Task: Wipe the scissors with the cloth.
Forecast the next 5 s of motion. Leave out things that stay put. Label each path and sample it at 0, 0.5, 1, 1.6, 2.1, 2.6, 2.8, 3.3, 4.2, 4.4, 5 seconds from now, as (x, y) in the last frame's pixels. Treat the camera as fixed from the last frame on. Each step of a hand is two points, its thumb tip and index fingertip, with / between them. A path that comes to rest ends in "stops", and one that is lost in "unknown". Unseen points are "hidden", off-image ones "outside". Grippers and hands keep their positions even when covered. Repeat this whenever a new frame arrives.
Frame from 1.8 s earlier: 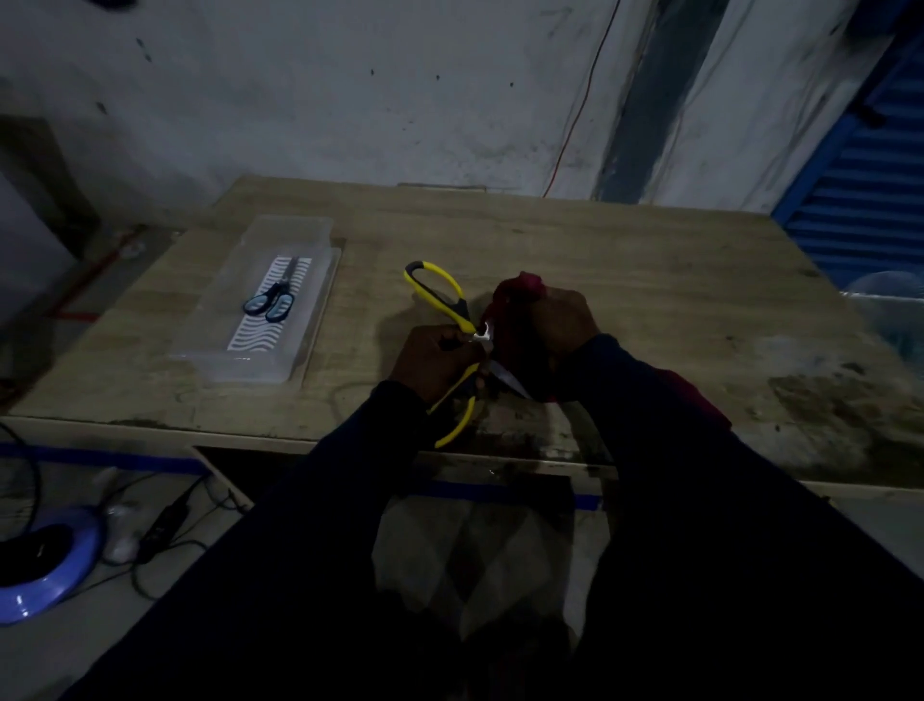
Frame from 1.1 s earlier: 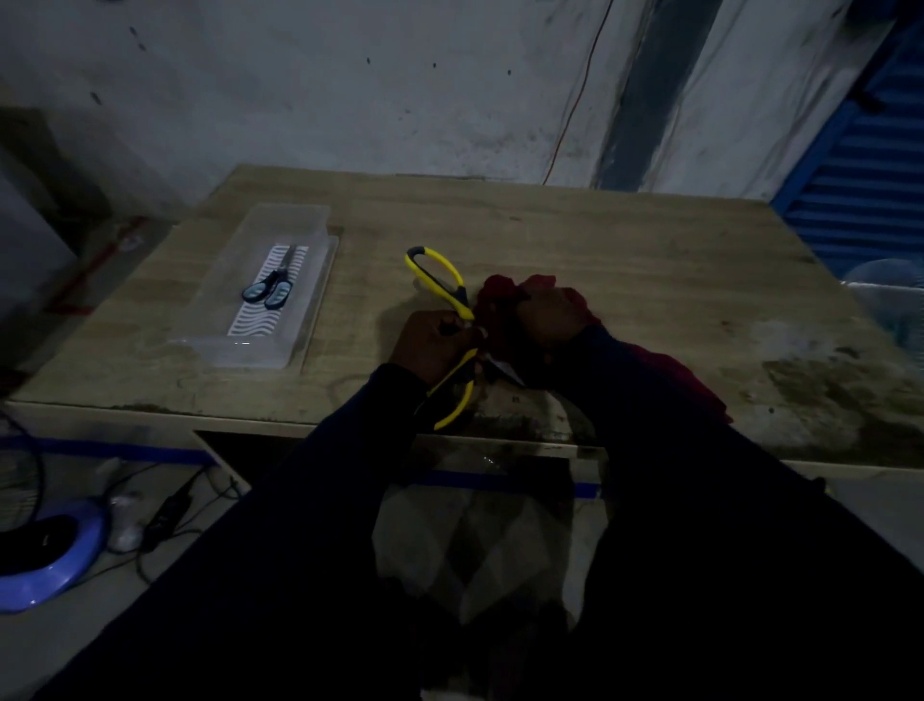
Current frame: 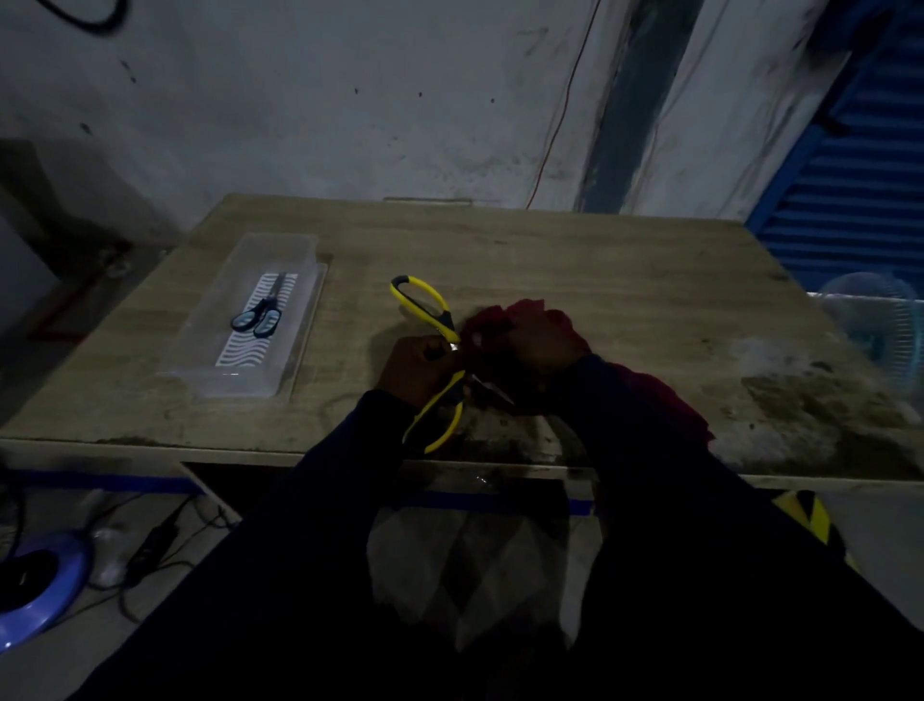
yellow-handled scissors: (458, 350) (468, 354) (468, 354) (428, 320) (456, 314) (456, 317) (464, 333) (471, 355) (462, 358) (458, 361) (470, 359)
dark red cloth: hidden (514, 329) (507, 339) (544, 356) (557, 361) (513, 346) (516, 345) (540, 332) (505, 346) (555, 359) (519, 339)
left hand: (469, 356)/(467, 366) (472, 357)/(466, 371) (478, 361)/(471, 368) (438, 322)/(445, 331) (469, 312)/(479, 342) (461, 314)/(453, 337) (461, 336)/(460, 344) (472, 355)/(470, 364) (473, 363)/(471, 372) (475, 361)/(471, 373) (473, 362)/(468, 380)

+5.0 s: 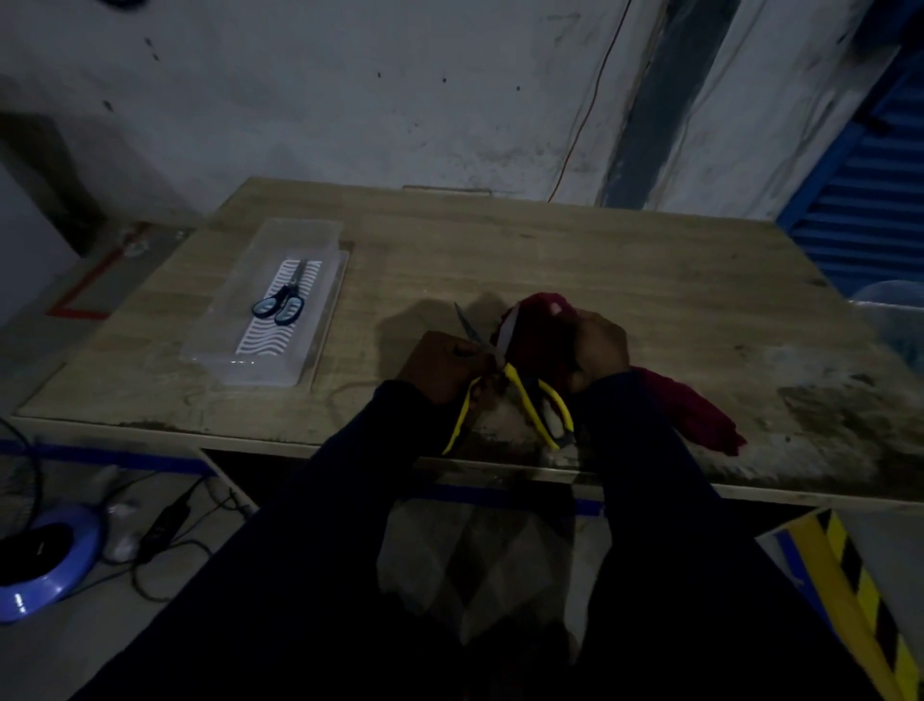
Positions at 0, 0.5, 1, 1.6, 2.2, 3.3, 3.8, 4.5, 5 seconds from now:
yellow-handled scissors: (495, 356) (482, 349) (483, 349) (487, 352) (475, 346) (484, 352) (480, 349) (474, 345) (472, 347)
dark red cloth: (546, 337) (596, 357) (593, 357) (540, 335) (587, 353) stops
right hand: (548, 313)/(551, 316) (508, 334)/(510, 329) (515, 304)/(514, 310) (549, 315)/(538, 312) (506, 321)/(508, 333) (518, 287)/(527, 295) unknown

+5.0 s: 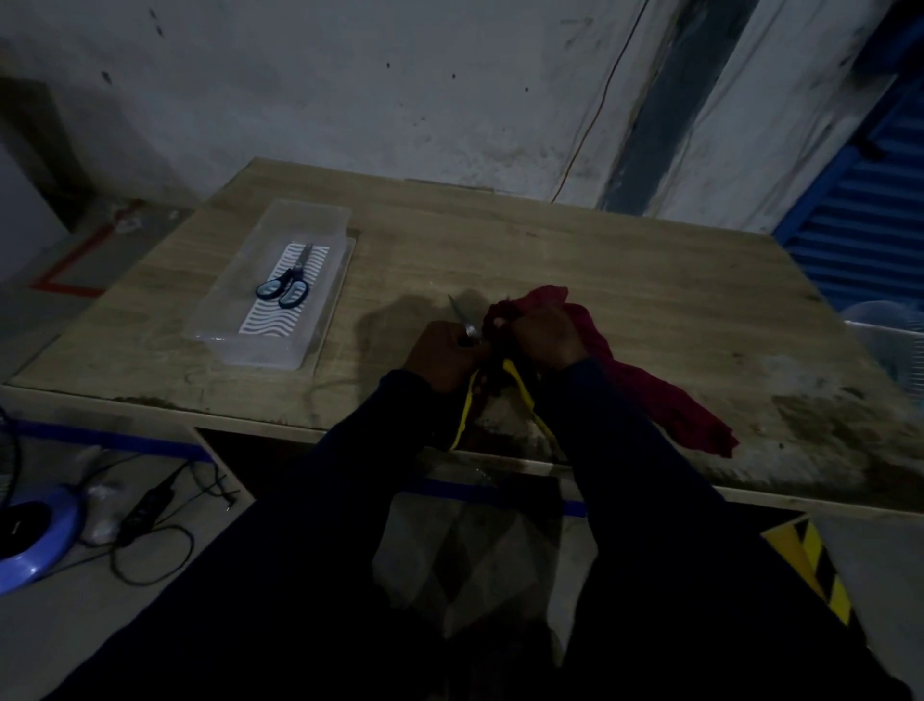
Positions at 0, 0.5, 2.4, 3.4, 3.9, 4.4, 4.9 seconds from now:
yellow-handled scissors: (478, 341) (479, 339) (480, 339) (508, 320) (518, 323) (530, 335) (526, 350)
dark red cloth: (593, 347) (590, 346) (588, 341) (557, 326) (555, 315) (565, 292) (588, 306)
left hand: (490, 350)/(483, 366) (491, 349)/(480, 366) (491, 349)/(483, 365) (510, 332)/(500, 344) (530, 336)/(520, 354) (539, 336)/(520, 362) (525, 354)/(516, 371)
right hand: (505, 325)/(502, 325) (516, 285)/(521, 291) (508, 309)/(505, 317) (557, 284)/(529, 313) (541, 302)/(530, 309) (561, 285)/(546, 296) (623, 251)/(613, 262)

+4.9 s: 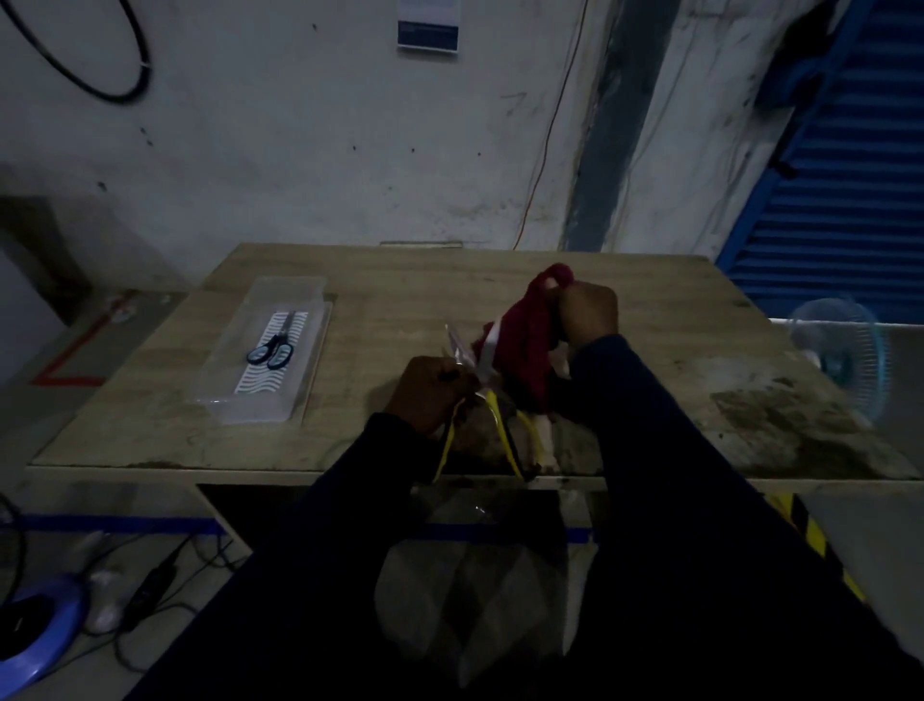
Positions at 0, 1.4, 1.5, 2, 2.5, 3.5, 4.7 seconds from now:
yellow-handled scissors: (481, 379) (427, 331) (428, 341) (445, 363) stops
dark red cloth: (530, 335) (546, 324) (530, 338) (492, 369) (545, 382) (553, 385) (500, 359)
left hand: (480, 382)/(475, 398) (430, 338)/(440, 340) (436, 345)/(436, 347) (454, 369)/(436, 375) (457, 383)/(457, 383) (454, 381)/(455, 387) (450, 378)/(449, 383)
right hand: (549, 287)/(544, 297) (576, 282)/(562, 284) (543, 294)/(531, 299) (474, 346)/(470, 352) (466, 351)/(470, 357) (490, 331)/(490, 343) (520, 329)/(520, 336)

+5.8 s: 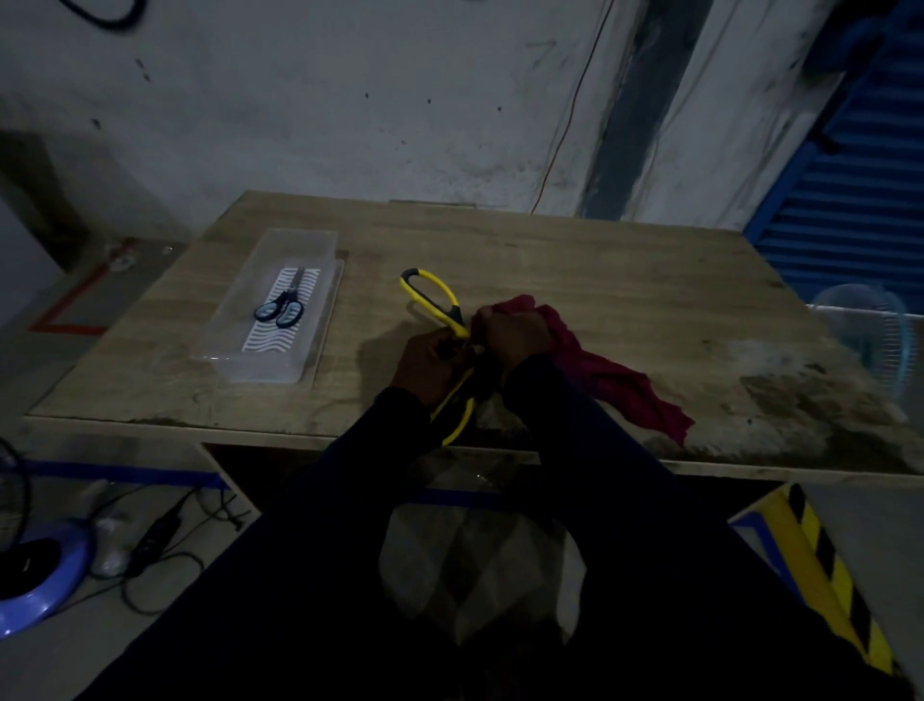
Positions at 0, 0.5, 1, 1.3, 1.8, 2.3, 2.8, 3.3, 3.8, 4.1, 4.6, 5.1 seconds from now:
dark red cloth: (573, 358) (506, 320) (569, 349) (524, 316) (557, 329) (529, 313) (501, 326) (560, 338) (501, 331) (491, 332) (506, 328) (563, 346)
left hand: (478, 350)/(478, 351) (468, 338)/(467, 352) (470, 348)/(473, 343) (474, 352)/(470, 365) (464, 342)/(464, 348) (465, 338)/(471, 352) (468, 345)/(472, 351) (459, 344)/(466, 349) (470, 344)/(471, 353) stops
right hand: (486, 314)/(486, 322) (507, 275)/(499, 293) (492, 321)/(495, 326) (534, 274)/(531, 286) (483, 324)/(485, 327) (556, 276)/(557, 291) (504, 314)/(521, 305) (482, 319)/(492, 317) (489, 313)/(494, 323) (499, 295)/(501, 312) (517, 304)/(508, 303) (457, 309)/(463, 312)

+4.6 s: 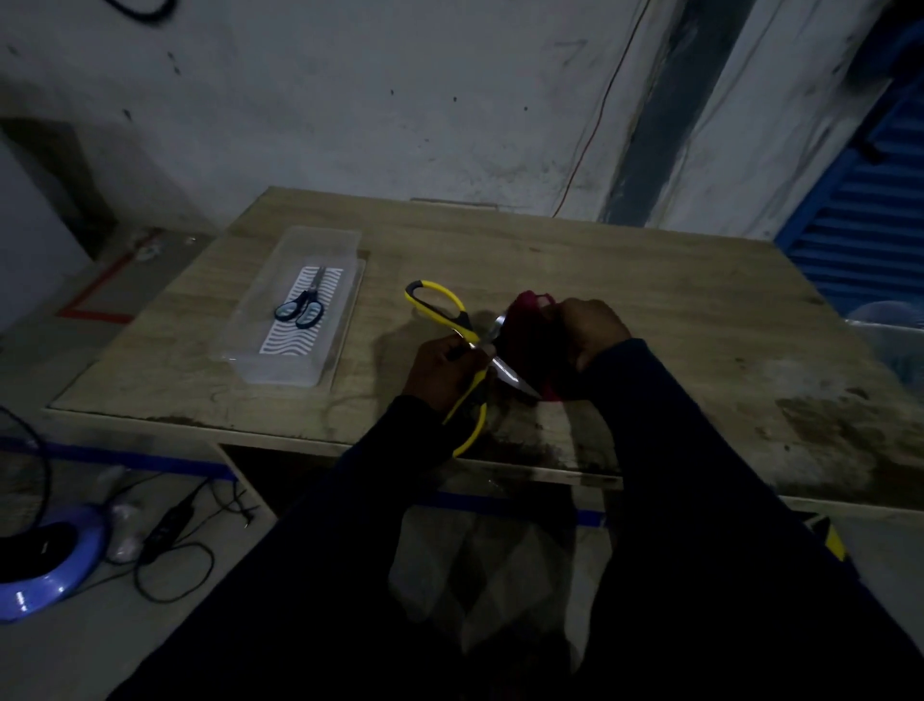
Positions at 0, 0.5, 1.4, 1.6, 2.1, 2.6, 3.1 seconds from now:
yellow-handled scissors: (484, 348) (479, 348) (476, 346) (484, 345) (476, 339) (486, 333) (469, 320)
dark red cloth: (531, 338) (592, 360) (596, 367) (592, 358) (520, 332) (517, 311) (571, 294)
left hand: (492, 352)/(493, 360) (494, 356)/(497, 356) (488, 353)/(490, 359) (495, 353)/(497, 355) (485, 341)/(484, 351) (485, 333)/(489, 348) (472, 326)/(479, 337)
right hand: (543, 314)/(534, 312) (481, 317)/(487, 321) (503, 314)/(510, 314) (497, 314)/(498, 321) (519, 296)/(521, 315) (503, 298)/(507, 303) (595, 248)/(583, 261)

